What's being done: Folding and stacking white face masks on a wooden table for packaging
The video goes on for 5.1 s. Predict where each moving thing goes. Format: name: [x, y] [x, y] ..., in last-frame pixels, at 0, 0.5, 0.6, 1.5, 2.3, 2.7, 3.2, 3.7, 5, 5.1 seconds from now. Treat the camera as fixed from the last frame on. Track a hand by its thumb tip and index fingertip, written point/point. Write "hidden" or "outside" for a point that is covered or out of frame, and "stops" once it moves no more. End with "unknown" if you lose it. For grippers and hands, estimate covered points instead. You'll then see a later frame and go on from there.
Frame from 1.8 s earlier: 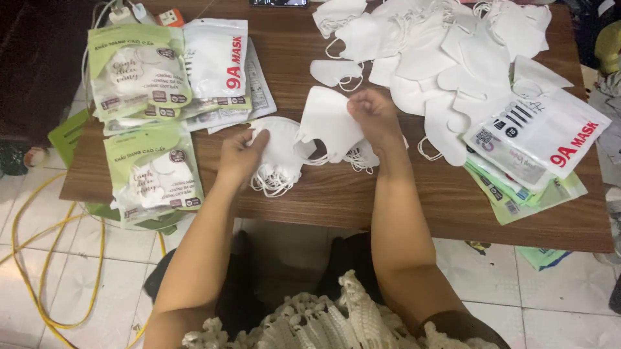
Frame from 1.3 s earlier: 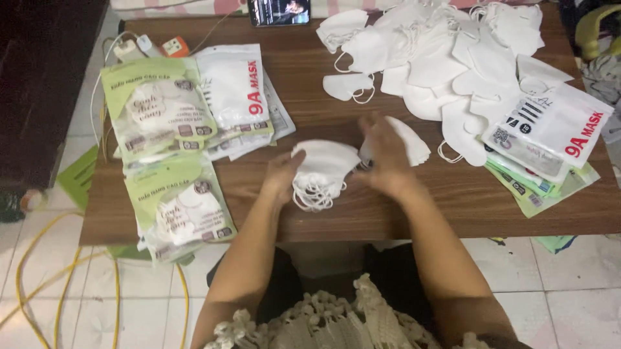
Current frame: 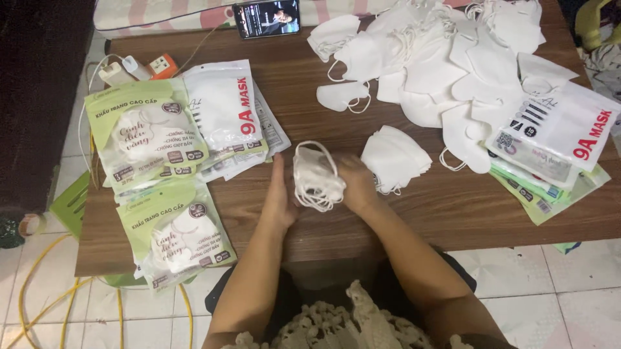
stack of folded white masks: [316, 177] [320, 178] [324, 184] [304, 196] [308, 198] [311, 199] stops
left hand: [280, 146]/[310, 159] [309, 172]/[306, 161] [317, 178]/[314, 165] [279, 156]/[301, 179] [286, 156]/[300, 177] [292, 158]/[307, 178] [296, 157]/[312, 175] [294, 159]/[309, 176] [300, 157]/[314, 174] [301, 158]/[312, 177]
right hand: [320, 174]/[326, 166] [349, 152]/[343, 135] [340, 155]/[336, 140] [318, 187]/[312, 172] [315, 184]/[310, 175] [324, 179]/[316, 167] [322, 182]/[319, 164] [314, 196]/[315, 168] [320, 185]/[319, 160] [326, 183]/[319, 160]

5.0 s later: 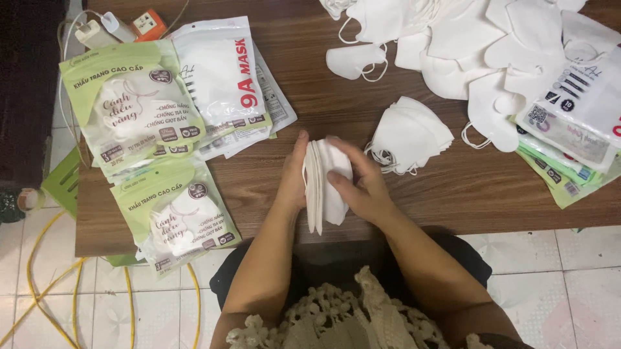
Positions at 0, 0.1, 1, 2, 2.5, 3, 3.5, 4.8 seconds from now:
stack of folded white masks: [323, 184] [324, 184] [326, 184] [326, 185] [327, 185] [335, 156] [322, 153] [291, 132]
white bag with red 9A MASK lettering: [575, 100] [575, 100] [575, 100] [575, 100] [575, 100] [575, 100] [575, 100] [610, 96]
left hand: [306, 136]/[321, 155] [307, 137]/[319, 158] [308, 136]/[322, 154] [310, 136]/[325, 149] [311, 136]/[325, 153] [294, 130]/[283, 126] [312, 171]/[317, 158] [308, 146]/[301, 141]
right hand: [330, 172]/[329, 142] [336, 169]/[329, 143] [335, 167]/[328, 142] [320, 179]/[322, 152] [334, 169]/[331, 138] [357, 148]/[368, 117] [338, 174]/[334, 145] [533, 135]/[543, 118]

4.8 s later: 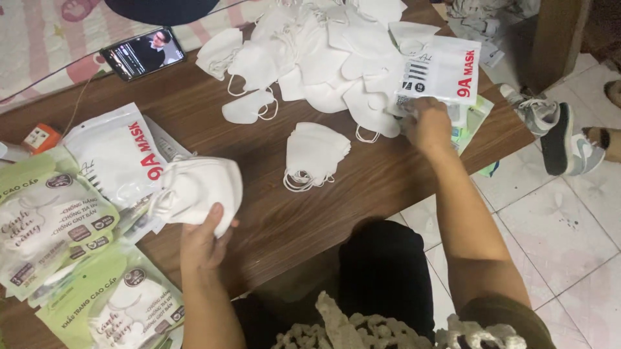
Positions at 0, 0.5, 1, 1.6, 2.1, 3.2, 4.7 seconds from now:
stack of folded white masks: [202, 192] [188, 197] [168, 198] [148, 207] [142, 208] [204, 197] [317, 160]
white bag with red 9A MASK lettering: [437, 76] [436, 78] [440, 74] [370, 140] [265, 236] [270, 250] [256, 235]
clear bag with purple 9A MASK lettering: hidden hidden hidden [419, 142] [404, 152] [410, 143] [411, 146]
left hand: [221, 198]/[215, 196] [209, 207]/[208, 194] [191, 211]/[187, 191] [176, 218]/[168, 197] [169, 219]/[165, 199] [216, 215]/[212, 196] [306, 213]/[272, 195]
right hand: [411, 118]/[411, 104] [425, 107]/[432, 88] [439, 107]/[440, 101] [374, 132]/[368, 124] [339, 175]/[349, 173] [396, 146]/[400, 144] [316, 163]/[324, 150]

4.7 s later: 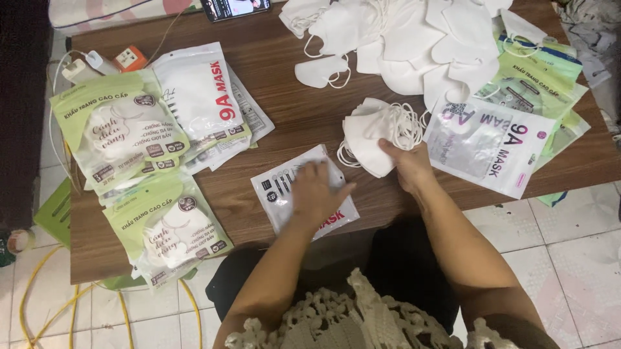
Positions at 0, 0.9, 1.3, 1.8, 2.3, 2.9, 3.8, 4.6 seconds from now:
stack of folded white masks: [378, 139] [380, 139] [380, 138] [382, 139] [328, 186] [338, 177] [342, 184] [331, 200]
white bag with red 9A MASK lettering: [303, 195] [274, 199] [272, 197] [290, 202] [295, 204] [296, 204] [289, 198] [317, 201]
left hand: [353, 187]/[324, 162] [316, 190]/[316, 155] [313, 182]/[308, 168] [311, 181]/[314, 169] [321, 184]/[319, 175] [320, 171]/[320, 170] [317, 169]/[321, 168] [355, 186]/[339, 162]
right hand: [377, 141]/[388, 130] [380, 141]/[392, 129] [380, 141]/[393, 127] [382, 140]/[393, 127] [341, 178]/[330, 175] [338, 181]/[338, 169] [334, 186]/[333, 178] [345, 187]/[343, 180]

